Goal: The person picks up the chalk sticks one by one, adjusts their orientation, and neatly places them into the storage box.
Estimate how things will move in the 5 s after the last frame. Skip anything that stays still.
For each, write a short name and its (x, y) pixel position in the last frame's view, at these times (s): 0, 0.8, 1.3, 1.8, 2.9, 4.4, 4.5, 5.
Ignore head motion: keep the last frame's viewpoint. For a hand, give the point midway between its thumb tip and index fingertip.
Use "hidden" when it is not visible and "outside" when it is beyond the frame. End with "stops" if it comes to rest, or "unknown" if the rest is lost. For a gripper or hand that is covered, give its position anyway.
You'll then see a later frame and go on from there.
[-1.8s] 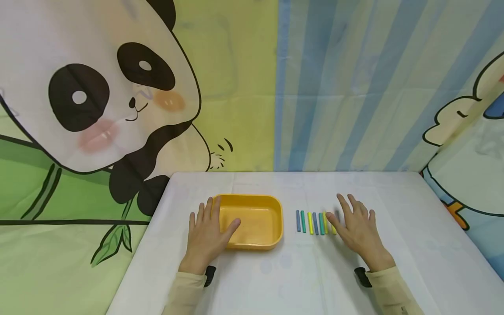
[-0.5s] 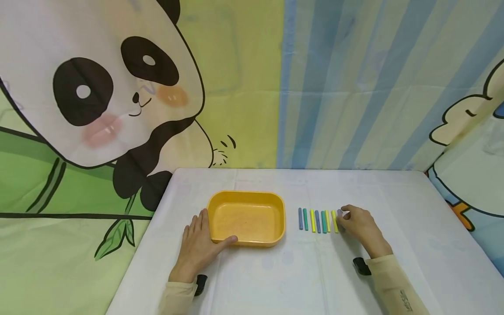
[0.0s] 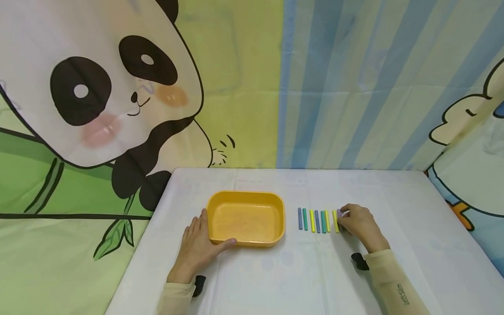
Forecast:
light purple chalk stick: (340, 220) (340, 216) (325, 209) (296, 203) (239, 207) (224, 220) (223, 220) (218, 222)
right hand: (340, 217) (340, 213) (325, 206) (296, 199) (238, 205) (222, 221) (223, 219) (226, 217)

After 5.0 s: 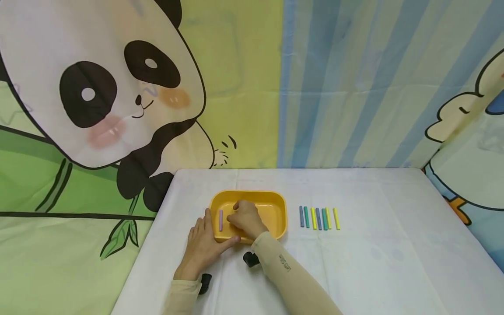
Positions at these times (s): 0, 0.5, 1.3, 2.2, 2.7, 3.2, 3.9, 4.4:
right hand: (229, 216) (236, 207) (257, 198) (305, 195) (334, 202) (341, 209) (338, 213) (337, 215)

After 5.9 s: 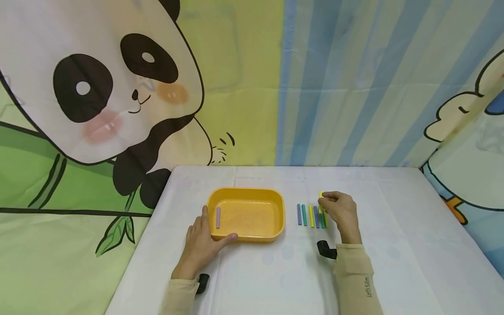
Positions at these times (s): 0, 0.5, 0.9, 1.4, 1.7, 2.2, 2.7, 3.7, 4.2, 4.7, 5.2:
yellow chalk stick: (320, 203) (304, 197) (290, 197) (275, 198) (266, 200) (251, 203) (242, 209) (229, 214) (225, 217) stops
right hand: (320, 198) (303, 193) (289, 194) (273, 194) (264, 197) (248, 201) (239, 208) (227, 213) (224, 216) (224, 217) (229, 211)

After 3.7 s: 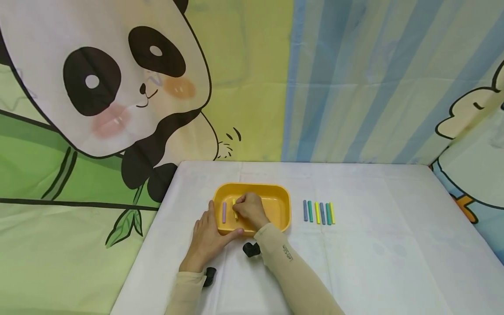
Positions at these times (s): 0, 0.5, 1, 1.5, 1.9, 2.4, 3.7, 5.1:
right hand: (233, 208) (230, 212) (231, 212) (236, 206) (244, 200) (257, 191) (298, 189) (333, 208)

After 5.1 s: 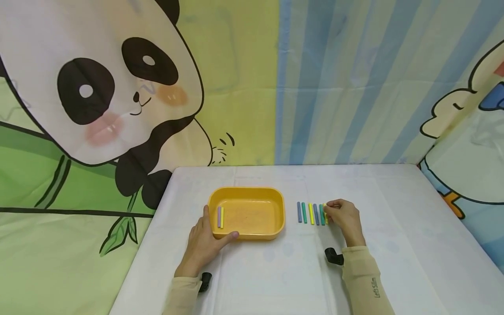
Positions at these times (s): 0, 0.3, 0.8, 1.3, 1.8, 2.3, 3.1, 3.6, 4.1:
yellow chalk stick: (327, 214) (327, 214) (327, 214) (326, 214) (327, 214) (326, 213) (311, 201) (293, 196) (274, 196)
right hand: (326, 209) (328, 210) (328, 211) (327, 212) (328, 212) (327, 212) (309, 199) (291, 193) (271, 193)

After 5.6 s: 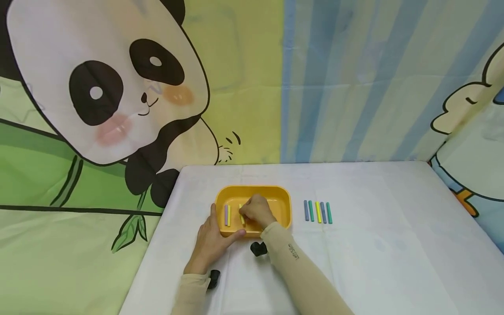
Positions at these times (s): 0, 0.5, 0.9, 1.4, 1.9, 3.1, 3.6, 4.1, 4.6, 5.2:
right hand: (240, 216) (234, 216) (233, 216) (233, 217) (238, 210) (261, 191) (275, 190) (287, 191) (302, 193) (320, 198)

